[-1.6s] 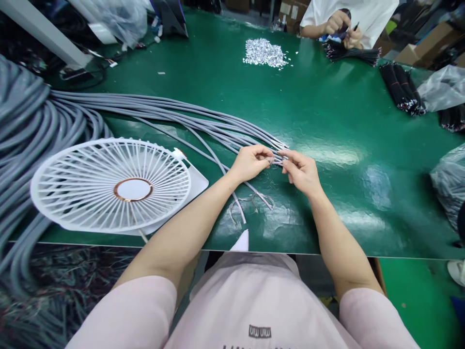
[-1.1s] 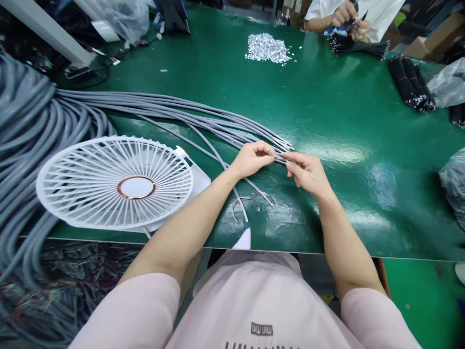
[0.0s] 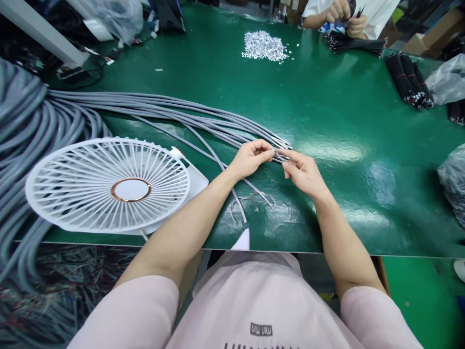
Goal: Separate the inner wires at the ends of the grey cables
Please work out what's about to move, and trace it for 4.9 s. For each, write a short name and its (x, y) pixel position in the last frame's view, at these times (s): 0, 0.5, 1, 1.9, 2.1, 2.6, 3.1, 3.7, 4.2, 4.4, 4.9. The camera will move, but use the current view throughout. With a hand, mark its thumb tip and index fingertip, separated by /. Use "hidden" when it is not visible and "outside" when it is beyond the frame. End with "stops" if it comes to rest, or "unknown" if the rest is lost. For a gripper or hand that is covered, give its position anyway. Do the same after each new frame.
thin black pick tool: (288, 164) (291, 167) (293, 176) stops
right hand: (283, 164)/(274, 154) (286, 159)/(279, 146) (281, 156)/(279, 143) (282, 160)/(278, 148) (284, 158)/(283, 143) (280, 163)/(276, 145) (279, 160)/(277, 146) (283, 166)/(279, 149) (283, 163)/(275, 150) stops

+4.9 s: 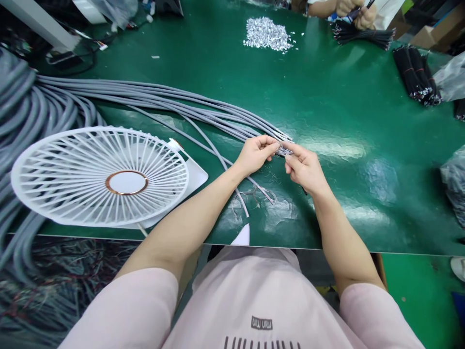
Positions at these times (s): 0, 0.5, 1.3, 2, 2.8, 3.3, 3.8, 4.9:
thin black pick tool: (296, 173) (304, 173) (295, 174) (307, 170) (317, 162) (297, 169) (306, 165) hidden
left hand: (284, 144)/(279, 148) (282, 146)/(278, 149) (285, 148)/(280, 149) (282, 145)/(277, 149) (277, 147)/(275, 150) (273, 148)/(272, 146) (273, 148)/(276, 146) (274, 153)/(272, 152)
right hand: (283, 158)/(277, 146) (292, 152)/(289, 136) (284, 156)/(278, 144) (298, 147)/(296, 131) (310, 136)/(307, 126) (282, 147)/(285, 157) (290, 148)/(291, 158) (292, 155)/(283, 154)

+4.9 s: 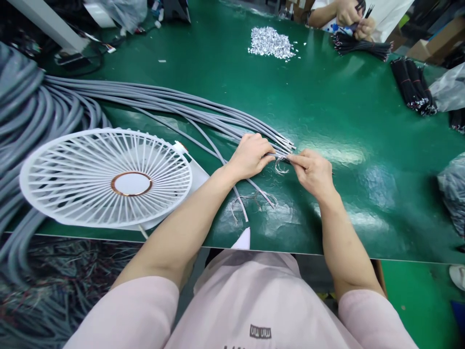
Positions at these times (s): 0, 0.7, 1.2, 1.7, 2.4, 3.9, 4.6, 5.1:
left hand: (276, 157)/(273, 157) (274, 158)/(275, 161) (275, 156)/(272, 153) (275, 155)/(279, 154) (278, 155)/(273, 158) (285, 153)/(276, 158) (280, 148)/(278, 147) (275, 154)/(277, 155)
right hand: (293, 160)/(285, 158) (287, 161)/(279, 158) (286, 155)/(281, 151) (289, 156)/(286, 153) (290, 158)/(282, 153) (275, 168)/(273, 158) (275, 159)/(274, 166) (287, 151)/(285, 153)

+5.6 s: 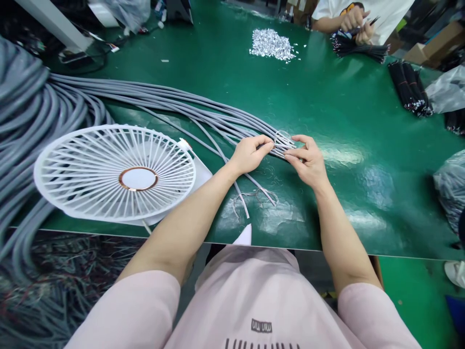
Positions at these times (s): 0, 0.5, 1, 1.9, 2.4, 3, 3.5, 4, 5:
grey cable with exposed inner wires: (274, 144) (273, 145) (277, 155) (276, 144) (274, 148) (272, 143) (273, 142) (276, 146) (275, 146)
thin black pick tool: (304, 159) (304, 159) (304, 160) (307, 158) (294, 157) (280, 157) (296, 158) (313, 160) hidden
left hand: (274, 145)/(273, 151) (272, 145)/(271, 151) (278, 158)/(278, 155) (279, 148)/(275, 147) (275, 153)/(271, 152) (266, 147)/(265, 136) (272, 144)/(273, 142) (274, 148)/(275, 148) (274, 146)/(277, 147)
right hand: (284, 157)/(281, 155) (296, 148)/(297, 142) (286, 156)/(290, 162) (291, 148)/(292, 144) (292, 152)/(290, 156) (273, 144)/(275, 146) (304, 145)/(294, 139) (291, 152)/(281, 150) (284, 151)/(282, 151)

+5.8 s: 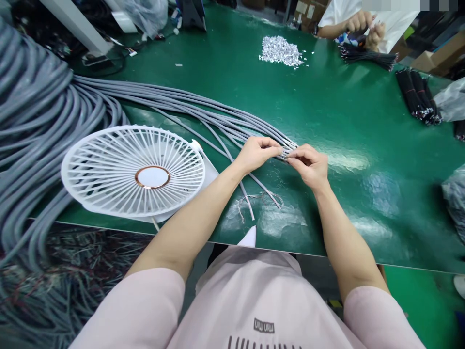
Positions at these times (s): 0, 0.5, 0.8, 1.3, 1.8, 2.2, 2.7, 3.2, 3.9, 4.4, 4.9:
left hand: (284, 150)/(281, 153) (283, 151)/(282, 154) (282, 149)/(283, 152) (284, 150)/(286, 154) (289, 145)/(277, 160) (282, 134)/(269, 156) (280, 131)/(279, 153) (279, 155)/(281, 158) stops
right hand: (289, 159)/(287, 160) (291, 158)/(290, 157) (298, 156)/(296, 158) (292, 156)/(292, 156) (287, 161)/(287, 162) (275, 182)/(278, 179) (280, 160)/(278, 164) (319, 144)/(316, 138) (297, 160)/(289, 158) stops

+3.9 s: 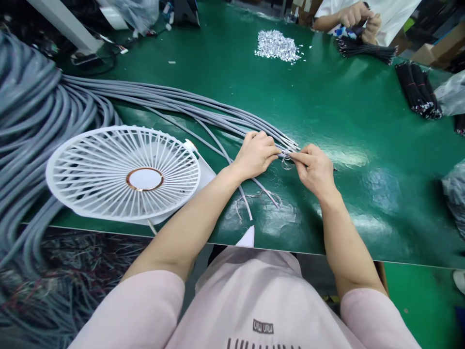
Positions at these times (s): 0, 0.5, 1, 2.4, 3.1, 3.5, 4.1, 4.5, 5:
grey cable with exposed inner wires: (280, 153) (280, 151) (280, 152) (282, 151) (286, 157) (285, 155) (279, 150) (281, 157) (273, 143)
thin black pick tool: (318, 163) (318, 163) hidden hidden hidden hidden (312, 163) (298, 166) (303, 167)
left hand: (279, 156)/(282, 156) (279, 156)/(281, 155) (279, 155)/(281, 155) (281, 153)/(283, 150) (291, 163)/(291, 158) (287, 158)/(283, 159) (276, 143)/(273, 146) (283, 148)/(276, 149) (267, 124)/(260, 131)
right hand: (295, 158)/(287, 156) (295, 158)/(287, 156) (292, 158)/(286, 156) (291, 155)/(289, 152) (295, 153)/(292, 150) (293, 151)/(288, 148) (307, 140)/(299, 143) (286, 155)/(284, 154) (283, 164)/(281, 162)

